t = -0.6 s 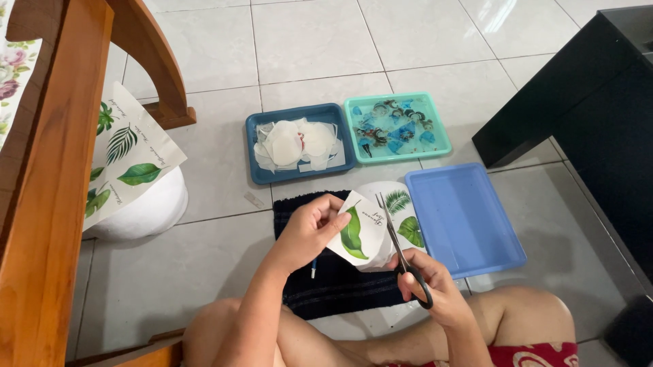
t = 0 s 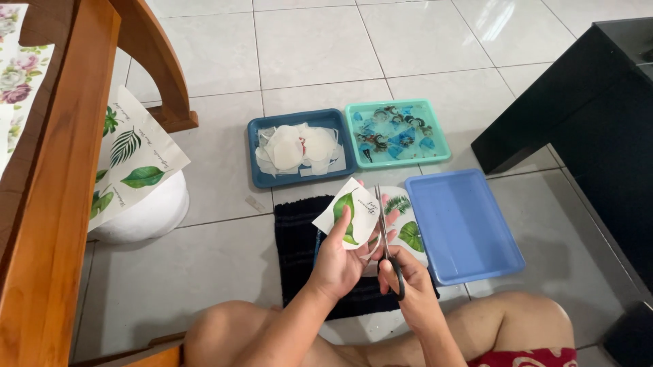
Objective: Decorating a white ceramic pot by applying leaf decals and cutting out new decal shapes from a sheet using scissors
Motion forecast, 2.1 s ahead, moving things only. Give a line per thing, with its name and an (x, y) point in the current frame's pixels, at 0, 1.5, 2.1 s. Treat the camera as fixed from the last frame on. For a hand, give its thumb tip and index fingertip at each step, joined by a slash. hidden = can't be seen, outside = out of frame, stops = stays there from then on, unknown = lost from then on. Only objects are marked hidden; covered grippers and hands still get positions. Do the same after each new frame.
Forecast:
green leaf decal cutout: (347, 214) (368, 221) (369, 221)
left hand: (347, 207)/(362, 186) (359, 212)/(356, 229) (360, 213)/(355, 230)

